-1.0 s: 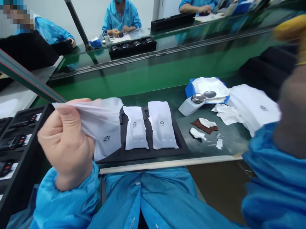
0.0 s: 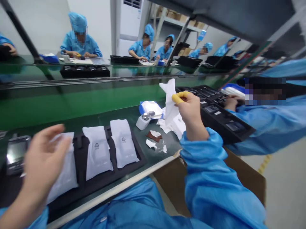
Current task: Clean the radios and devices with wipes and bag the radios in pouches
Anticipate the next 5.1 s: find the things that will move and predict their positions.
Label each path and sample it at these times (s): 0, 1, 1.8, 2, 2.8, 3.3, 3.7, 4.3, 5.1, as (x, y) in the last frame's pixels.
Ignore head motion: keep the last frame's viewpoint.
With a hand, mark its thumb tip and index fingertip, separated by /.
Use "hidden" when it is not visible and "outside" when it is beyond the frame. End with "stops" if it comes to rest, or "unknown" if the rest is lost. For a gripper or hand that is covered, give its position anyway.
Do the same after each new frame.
white pouch with recycling logo: (170, 103) (19, 210) (19, 211) (26, 204) (32, 202) (36, 199) (37, 196) (37, 194) (52, 180)
black handheld radio: (17, 154) (23, 152) hidden hidden outside outside outside outside outside
right hand: (172, 98)/(172, 99) (10, 135)/(27, 134) outside outside outside outside outside outside outside

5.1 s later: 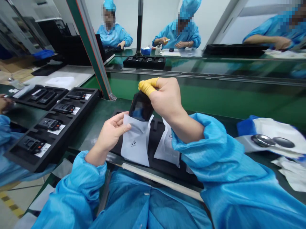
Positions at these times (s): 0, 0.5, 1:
white pouch with recycling logo: (135, 140) (132, 139) (118, 133)
black handheld radio: (141, 109) (138, 114) (119, 112)
left hand: (132, 124)/(129, 113) (136, 118)/(127, 104) (114, 112)/(96, 94)
right hand: (137, 80)/(138, 90) (132, 93)/(131, 99) (119, 127)/(122, 101)

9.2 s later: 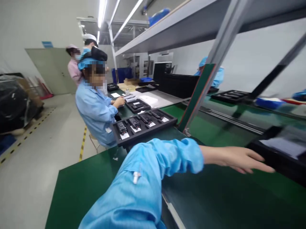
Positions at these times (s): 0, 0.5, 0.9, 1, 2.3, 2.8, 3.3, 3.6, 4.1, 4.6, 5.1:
black foam tray: hidden hidden hidden hidden hidden hidden outside (269, 228) (249, 221) stops

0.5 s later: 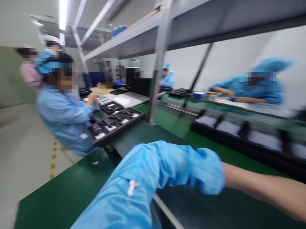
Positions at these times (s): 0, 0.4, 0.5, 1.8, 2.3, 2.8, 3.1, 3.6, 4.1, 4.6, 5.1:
black foam tray: hidden hidden hidden hidden hidden (187, 166) (185, 159) (181, 162) stops
black handheld radio: hidden hidden hidden hidden (187, 171) (187, 171) (187, 171) (187, 171) (190, 172) (196, 160) (195, 165)
black handheld radio: hidden hidden hidden (232, 198) (232, 198) (232, 198) (232, 198) (232, 198) (227, 191) (226, 189) (224, 189)

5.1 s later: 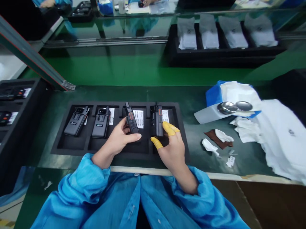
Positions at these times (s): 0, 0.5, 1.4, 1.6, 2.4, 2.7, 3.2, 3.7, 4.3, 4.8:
black handheld radio: (76, 122) (76, 122) (76, 122) (76, 122) (76, 122) (76, 122) (76, 122) (76, 122) (76, 122) (82, 124)
black handheld radio: (131, 120) (133, 120) (135, 132) (137, 134) (132, 131) (133, 131) (134, 129) (134, 109) stops
black handheld radio: (157, 121) (158, 121) (165, 131) (165, 133) (172, 134) (171, 134) (168, 128) (164, 111) stops
left hand: (142, 136)/(136, 120) (143, 136)/(138, 121) (133, 139)/(131, 122) (133, 139)/(133, 123) (129, 140)/(131, 120) (142, 154)/(126, 110) (136, 125)/(134, 116) (136, 108)/(135, 104) (127, 114)/(126, 106) (84, 127)/(74, 120)
right hand: (155, 136)/(161, 122) (151, 134)/(159, 117) (161, 140)/(166, 127) (162, 141)/(166, 129) (173, 131)/(167, 127) (173, 132)/(166, 128) (173, 130)/(166, 123) (167, 107)/(172, 95) (149, 137)/(147, 124) (146, 159)/(146, 154)

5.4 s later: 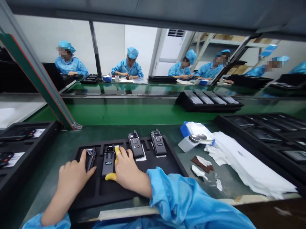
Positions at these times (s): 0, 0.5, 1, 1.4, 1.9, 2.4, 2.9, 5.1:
black handheld radio: (90, 160) (75, 160) (86, 160) (113, 158) (121, 157) (126, 167) (117, 159) hidden
black handheld radio: (109, 162) (107, 158) (108, 157) (133, 158) (143, 159) (148, 166) (148, 160) (165, 159)
left hand: (92, 162)/(82, 151) (78, 157)/(82, 158) (95, 168)/(91, 153) (120, 173)/(114, 156) (128, 170)/(122, 155) (124, 170)/(121, 158) (120, 160)/(116, 156) unknown
right hand: (105, 175)/(115, 162) (102, 175)/(111, 154) (105, 168)/(107, 155) (130, 171)/(131, 151) (138, 170)/(139, 152) (145, 173)/(145, 163) (150, 171)/(145, 154) (154, 181)/(156, 151)

